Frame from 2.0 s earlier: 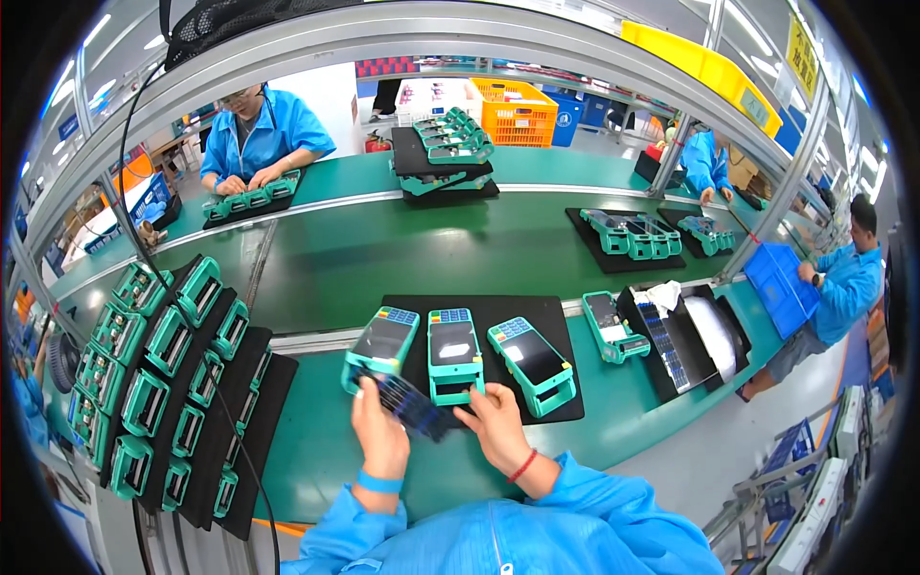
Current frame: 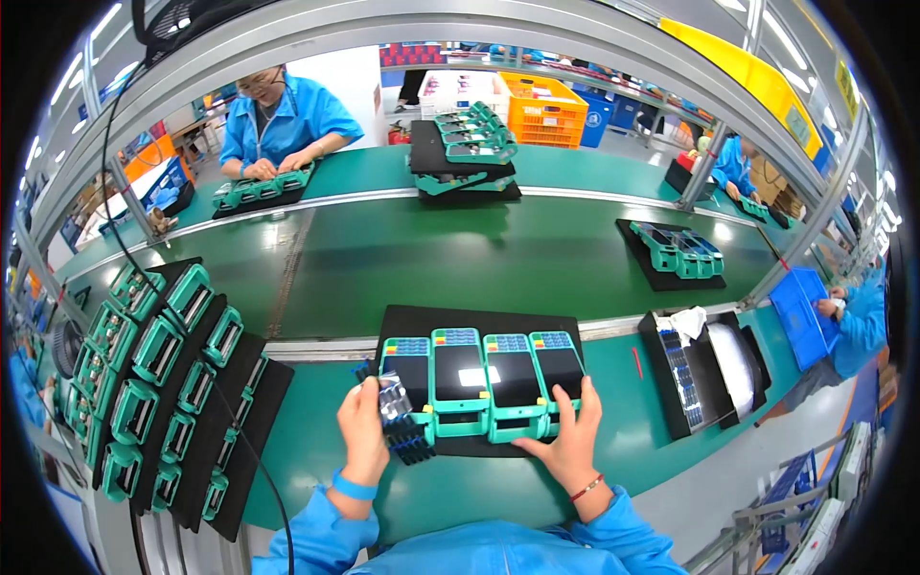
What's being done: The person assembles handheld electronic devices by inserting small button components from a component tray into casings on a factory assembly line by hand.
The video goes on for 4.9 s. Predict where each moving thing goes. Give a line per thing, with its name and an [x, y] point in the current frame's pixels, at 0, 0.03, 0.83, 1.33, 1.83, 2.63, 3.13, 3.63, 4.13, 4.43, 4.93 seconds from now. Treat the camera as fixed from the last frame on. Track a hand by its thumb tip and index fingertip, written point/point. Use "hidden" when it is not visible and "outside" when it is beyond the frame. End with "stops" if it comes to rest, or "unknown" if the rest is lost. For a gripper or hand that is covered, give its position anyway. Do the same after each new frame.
clear sheet of small black parts: [402, 424] [404, 420] [378, 474] [380, 466] [382, 458] [420, 452] [445, 447] [468, 458] [479, 460] [485, 461] [545, 452]
green device casing: [513, 385] [515, 382] [512, 360] stops
left hand: [368, 379]/[382, 385] [370, 374]/[384, 380] [387, 450]/[395, 447] [405, 454]/[390, 451] [384, 429]/[383, 427] [454, 437]/[441, 435] [447, 424]/[444, 422] [465, 425]/[464, 431] [500, 436]/[489, 430] [499, 421]/[499, 423] [545, 438]/[539, 435]
right hand: [518, 440]/[556, 391] [520, 436]/[556, 386] [449, 419]/[452, 412] [430, 403]/[429, 394] [427, 397]/[437, 367] [478, 386]/[484, 381] [477, 388]/[487, 369] [537, 394]/[546, 391] [536, 388]/[551, 354] [527, 400]/[535, 374] [599, 376]/[605, 375]

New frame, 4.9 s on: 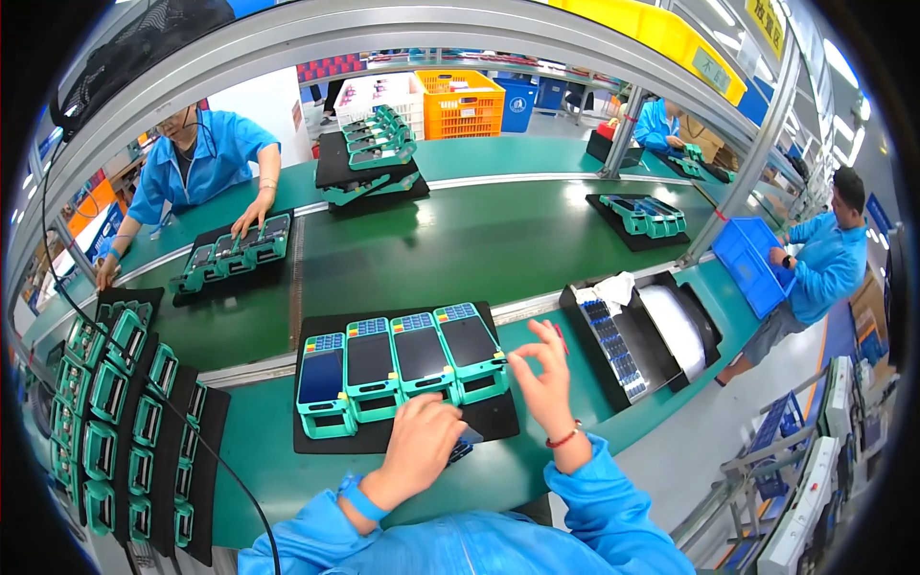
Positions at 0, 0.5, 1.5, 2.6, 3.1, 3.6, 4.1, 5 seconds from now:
clear sheet of small black parts: [463, 443] [427, 405] [374, 344] [334, 430] [315, 423] [302, 413] [338, 448] hidden
black foam mat: [402, 378] [402, 378] [436, 304] [462, 258] stops
green device casing: [323, 382] [323, 382] [375, 283] [425, 254] stops
green device casing: [372, 368] [372, 368] [419, 280] [466, 244] stops
green device casing: [423, 359] [423, 359] [461, 282] [497, 240] stops
green device casing: [471, 349] [471, 349] [503, 278] [525, 235] stops
black foam mat: [234, 264] [234, 264] [234, 264] [234, 264] [234, 264] [274, 291] [342, 372] [392, 388]
green device casing: [195, 270] [195, 270] [195, 270] [195, 270] [195, 270] [211, 308] [236, 376] [306, 397]
green device casing: [223, 257] [223, 257] [223, 257] [223, 257] [223, 257] [257, 288] [303, 371] [362, 387]
green device casing: [250, 246] [250, 246] [250, 246] [250, 246] [250, 246] [293, 271] [353, 370] [413, 363]
green device casing: [275, 237] [275, 237] [275, 237] [275, 237] [275, 237] [326, 253] [406, 358] [467, 352]
left hand: [459, 429]/[455, 426] [473, 416]/[460, 413] [350, 296]/[362, 311] [310, 394]/[311, 381] [308, 409]/[311, 416] [290, 400]/[293, 418] [328, 455]/[323, 449] [374, 447]/[366, 439]
right hand: [509, 360]/[516, 357] [490, 361]/[498, 331] [492, 359]/[526, 305] [337, 409]/[332, 398] [347, 383]/[347, 385] [360, 286]/[372, 291] [454, 420]/[471, 419] [443, 412]/[440, 379]

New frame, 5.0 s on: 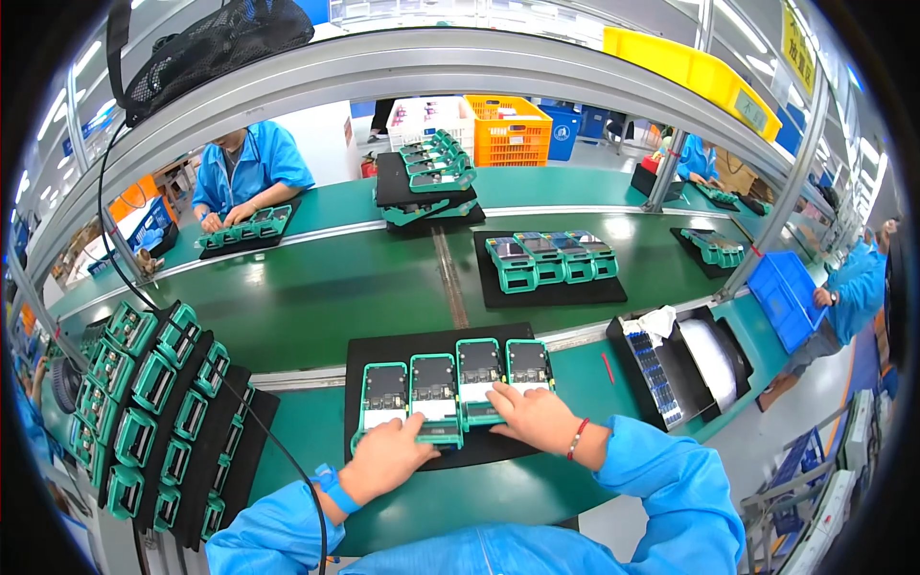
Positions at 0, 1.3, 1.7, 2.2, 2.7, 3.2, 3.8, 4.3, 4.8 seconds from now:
clear sheet of small black parts: hidden [399, 456] [367, 460] [394, 463] [364, 453] [408, 464] [422, 467] [434, 469] [442, 455]
left hand: [429, 456]/[421, 448] [388, 446]/[387, 446] [362, 448]/[363, 460] [380, 474]/[367, 471] [355, 442]/[355, 449] [398, 452]/[393, 454] [421, 461]/[410, 459] [430, 444]/[428, 449] [466, 463]/[452, 460]
right hand: [497, 426]/[498, 395] [484, 437]/[495, 393] [413, 436]/[416, 430] [396, 418]/[397, 411] [397, 416]/[401, 398] [442, 408]/[447, 405] [447, 414]/[454, 389] [455, 438]/[461, 435] [495, 409]/[503, 400]

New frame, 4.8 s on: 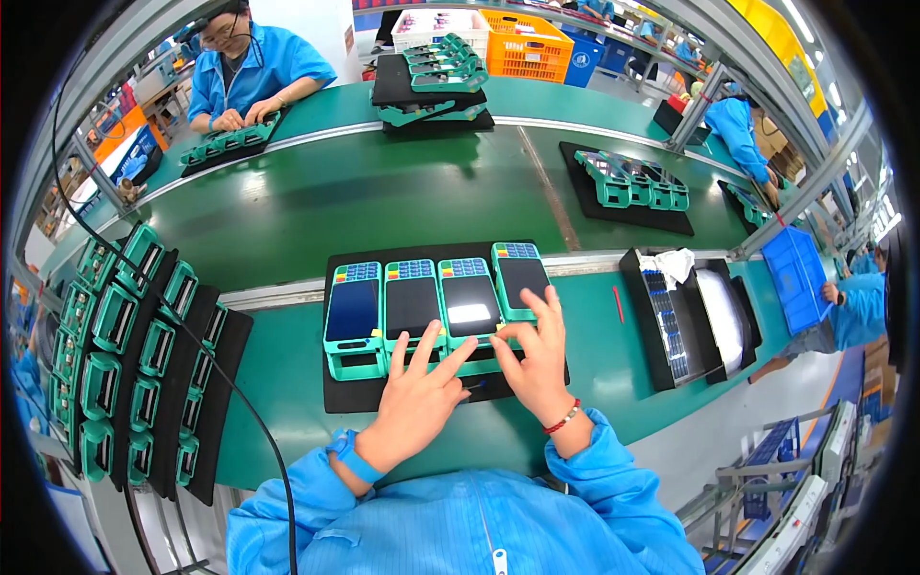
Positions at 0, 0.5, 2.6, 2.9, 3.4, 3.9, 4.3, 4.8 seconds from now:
clear sheet of small black parts: [433, 391] [442, 374] [498, 374] [218, 371] [292, 384] [271, 415] [329, 402] [321, 388]
black foam mat: [438, 328] [438, 328] [438, 328] [438, 328] [486, 179] [510, 176] stops
green device casing: [355, 316] [355, 316] [355, 316] [355, 316] [428, 168] [465, 165] stops
green device casing: [413, 305] [413, 305] [413, 305] [413, 305] [468, 164] [502, 163] stops
green device casing: [470, 309] [470, 309] [470, 309] [470, 309] [507, 162] [535, 161] stops
green device casing: [522, 282] [522, 282] [522, 282] [522, 282] [544, 160] [565, 157] stops
black foam mat: [231, 152] [231, 152] [231, 152] [231, 152] [231, 152] [231, 152] [231, 152] [237, 220]
green device casing: [197, 155] [197, 155] [197, 155] [197, 155] [197, 155] [197, 155] [194, 185] [193, 226]
green device casing: [218, 147] [218, 147] [218, 147] [218, 147] [218, 147] [218, 147] [218, 147] [219, 217]
green device casing: [240, 139] [240, 139] [240, 139] [240, 139] [240, 139] [240, 139] [240, 139] [245, 208]
green device casing: [263, 132] [263, 132] [263, 132] [263, 132] [263, 132] [263, 132] [263, 132] [274, 199]
left hand: [460, 400]/[445, 395] [435, 354]/[430, 342] [490, 352]/[476, 348] [171, 335]/[193, 301] [257, 361]/[273, 367] [252, 391]/[261, 383] [310, 369]/[328, 370] [297, 366]/[312, 362]
right hand: [498, 339]/[509, 330] [468, 340]/[477, 326] [548, 308]/[564, 306] [474, 390]/[443, 414] [497, 199]/[468, 219] [336, 259]/[338, 268] [331, 252]/[329, 259] [278, 228]/[287, 231]

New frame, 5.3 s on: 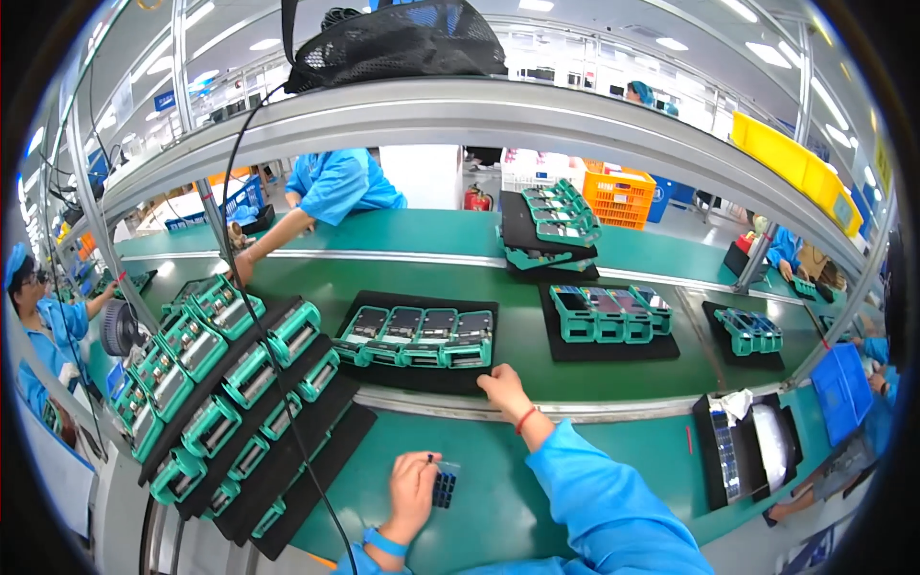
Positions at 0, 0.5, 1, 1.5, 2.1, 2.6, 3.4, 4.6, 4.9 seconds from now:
clear sheet of small black parts: [444, 486] [450, 467] [457, 446] [464, 421] [467, 495] [505, 520] hidden [518, 491] [499, 492]
black foam mat: [417, 346] [549, 431] stops
green device casing: [359, 333] [503, 434] [500, 433] [517, 429] [482, 421] stops
green device casing: [395, 335] [554, 433] [558, 429] [531, 368] [532, 432] stops
green device casing: [431, 338] [603, 431] [602, 426] [651, 410] [579, 427] stops
green device casing: [470, 339] [639, 426] [632, 416] [652, 354] [616, 417] stops
left hand: [428, 467]/[432, 463] [504, 508]/[497, 502] [525, 490]/[517, 481] [461, 372]/[474, 376] [464, 473]/[474, 475] [510, 499]/[510, 495] [475, 484]/[460, 484] [516, 491]/[514, 488] [497, 483]/[491, 489]
right hand: [473, 379]/[483, 382] [644, 461]/[644, 462] [589, 475]/[593, 438] [675, 366]/[662, 365] [614, 486]/[645, 436] [537, 494]/[534, 477] [502, 437]/[505, 428] [539, 495]/[542, 481] [563, 467]/[571, 463]

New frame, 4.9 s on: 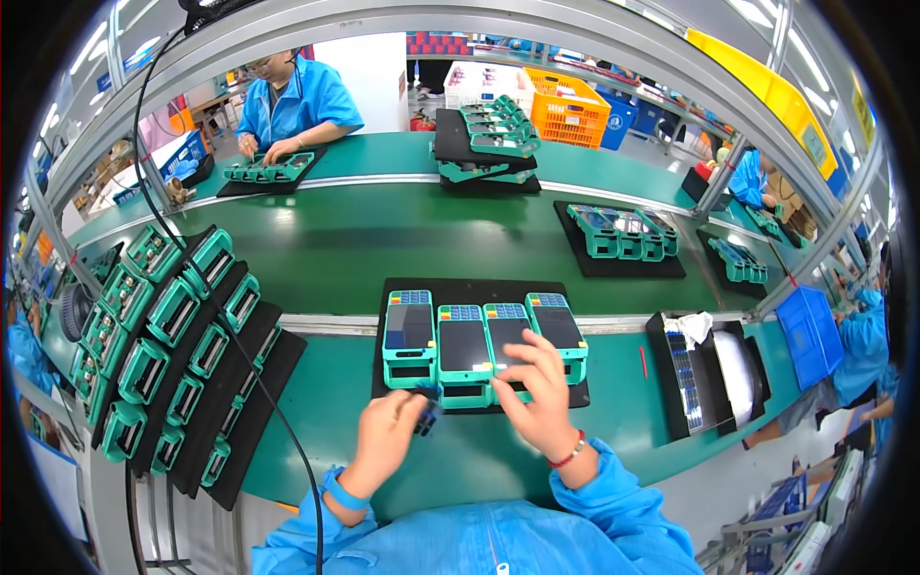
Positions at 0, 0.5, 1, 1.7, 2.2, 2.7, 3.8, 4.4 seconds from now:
clear sheet of small black parts: [427, 414] [458, 423] [460, 412] [490, 416] [511, 418] hidden [103, 516] [105, 467]
black foam mat: [480, 345] [480, 345] [480, 345] [480, 345] [480, 345] [480, 345] [474, 277] [430, 266]
green device casing: [408, 336] [408, 336] [408, 336] [408, 336] [408, 336] [408, 336] [432, 258] [467, 235]
green device casing: [463, 354] [463, 354] [463, 354] [463, 354] [463, 354] [463, 354] [473, 275] [468, 250]
green device casing: [510, 339] [510, 339] [510, 339] [510, 339] [510, 339] [510, 339] [514, 277] [505, 252]
green device casing: [556, 331] [556, 331] [556, 331] [556, 331] [556, 331] [556, 331] [553, 271] [539, 247]
left hand: [423, 404]/[419, 410] [451, 428]/[434, 426] [454, 400]/[448, 405] [495, 423]/[482, 420] [503, 399]/[495, 404] [551, 401]/[536, 397] unknown
right hand: [491, 385]/[498, 380] [488, 370]/[497, 348] [486, 397]/[491, 386] [533, 368]/[548, 344] [528, 403]/[534, 392] [567, 354]/[572, 354] [500, 307]/[485, 311] [177, 238]/[216, 232]

